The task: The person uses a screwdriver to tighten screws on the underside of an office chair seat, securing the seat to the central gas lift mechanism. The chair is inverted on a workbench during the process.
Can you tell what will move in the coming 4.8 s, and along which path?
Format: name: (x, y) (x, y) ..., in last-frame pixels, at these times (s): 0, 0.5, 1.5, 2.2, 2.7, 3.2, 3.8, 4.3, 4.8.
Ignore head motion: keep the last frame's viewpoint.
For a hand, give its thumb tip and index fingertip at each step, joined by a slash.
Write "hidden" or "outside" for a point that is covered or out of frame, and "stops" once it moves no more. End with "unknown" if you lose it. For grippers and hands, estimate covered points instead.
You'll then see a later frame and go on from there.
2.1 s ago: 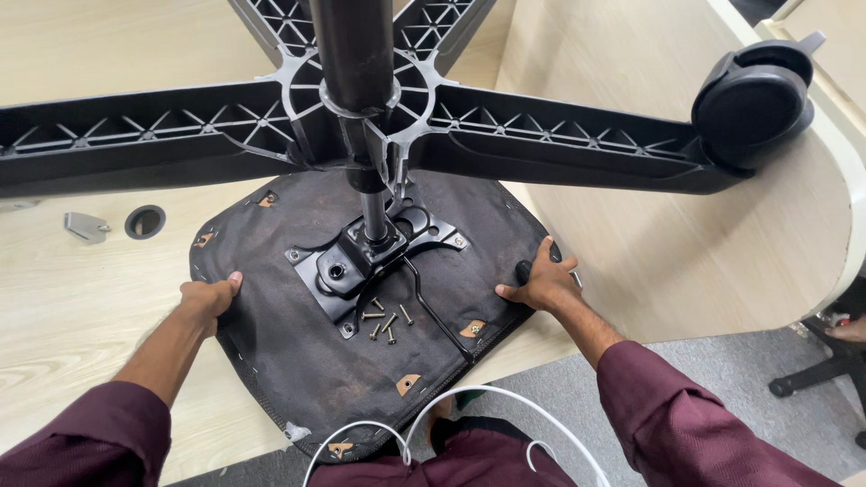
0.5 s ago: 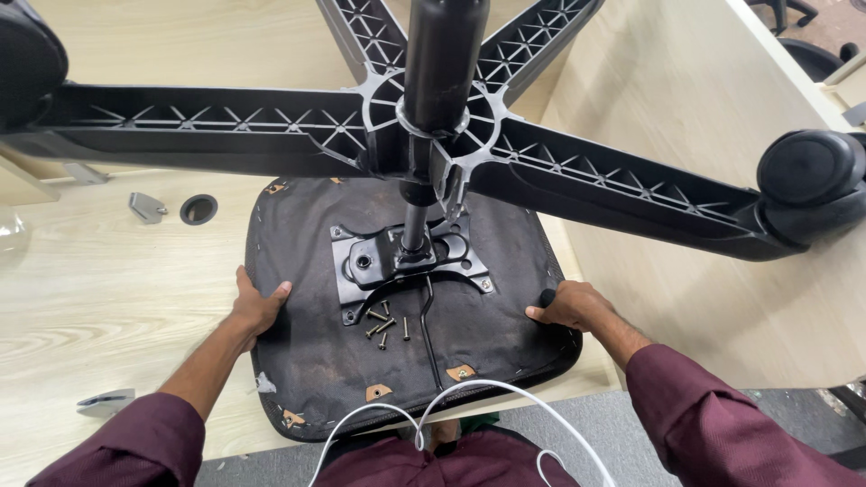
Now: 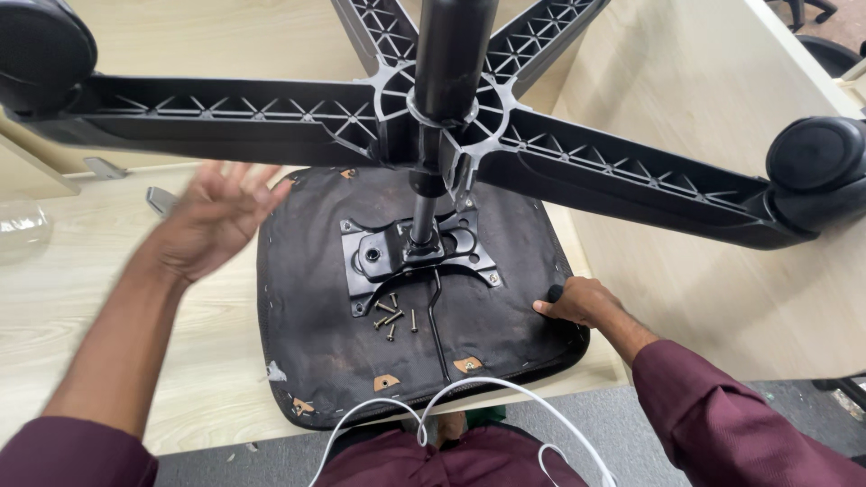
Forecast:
black-handled screwdriver: (556, 294) (556, 294) (557, 305) (561, 309) (555, 300) (477, 314) (479, 335) (465, 342) (460, 351)
left hand: (257, 196)/(245, 140) (243, 163)/(228, 147) (292, 316)/(252, 341) (286, 298)/(263, 324) (365, 289)/(327, 268) (402, 328)/(340, 270) unknown
right hand: (533, 307)/(570, 305) (532, 306)/(568, 305) (530, 322)/(570, 334) (526, 320)/(565, 334) (527, 292)/(565, 276) (476, 315)/(486, 290) (466, 344)/(476, 315) (455, 370)/(461, 326) (460, 371)/(446, 325)

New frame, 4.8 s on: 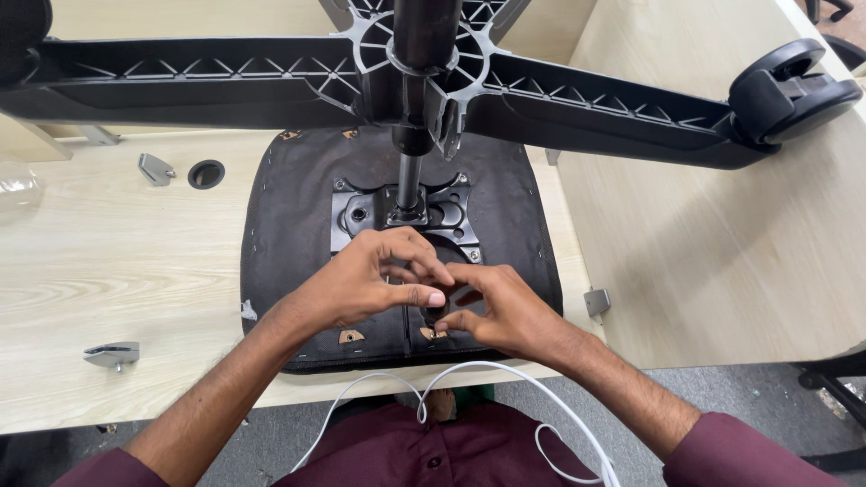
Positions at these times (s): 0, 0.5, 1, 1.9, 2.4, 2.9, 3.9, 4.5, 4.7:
black-handled screwdriver: (434, 307) (440, 298) (446, 292) (440, 299) (438, 303) (442, 302) (437, 299) stops
left hand: (442, 302)/(451, 280) (450, 305)/(452, 289) (453, 308)/(451, 275) (452, 303)/(454, 288) (443, 299)/(451, 288) (446, 294)/(460, 278) (443, 282)/(445, 271) (435, 288)/(442, 276) (442, 298)/(436, 277)
right hand: (434, 327)/(423, 284) (438, 319)/(444, 286) (437, 321)/(453, 283) (444, 320)/(445, 272) (445, 313)/(433, 272) (452, 305)/(443, 289) (448, 302)/(437, 275) (441, 307)/(442, 278) (442, 324)/(446, 281)

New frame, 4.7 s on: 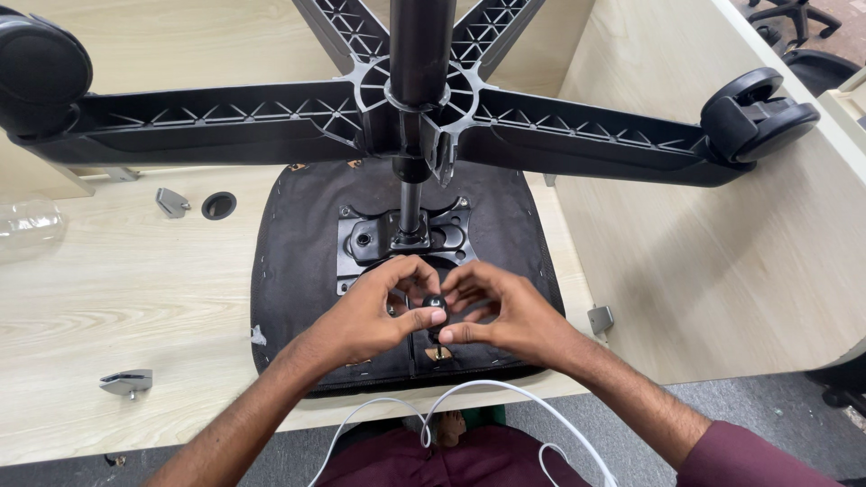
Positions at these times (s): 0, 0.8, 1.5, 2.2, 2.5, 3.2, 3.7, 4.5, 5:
left hand: (444, 315)/(437, 295) (460, 320)/(452, 300) (458, 309)/(467, 290) (439, 306)/(450, 300) (456, 336)/(443, 303) (448, 310)/(461, 303) (439, 309)/(455, 292) (438, 316)/(441, 296) (443, 309)/(446, 293)
right hand: (444, 341)/(447, 298) (438, 342)/(445, 298) (442, 337)/(443, 290) (436, 329)/(431, 312) (440, 338)/(441, 300) (443, 335)/(437, 303) (440, 328)/(442, 305) (436, 341)/(439, 288) (432, 337)/(442, 290)

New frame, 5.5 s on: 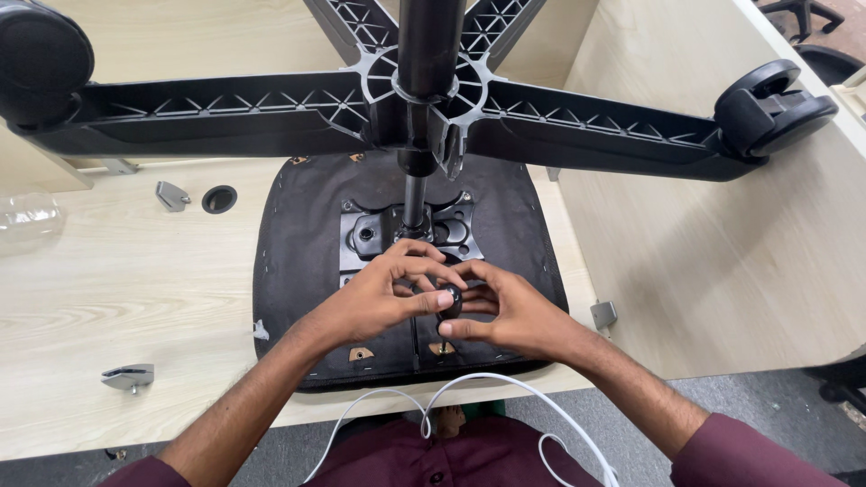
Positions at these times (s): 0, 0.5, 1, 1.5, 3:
left hand: (449, 299)/(458, 289) (452, 312)/(458, 295) (455, 309)/(457, 293) (450, 304)/(465, 297) (454, 319)/(464, 282)

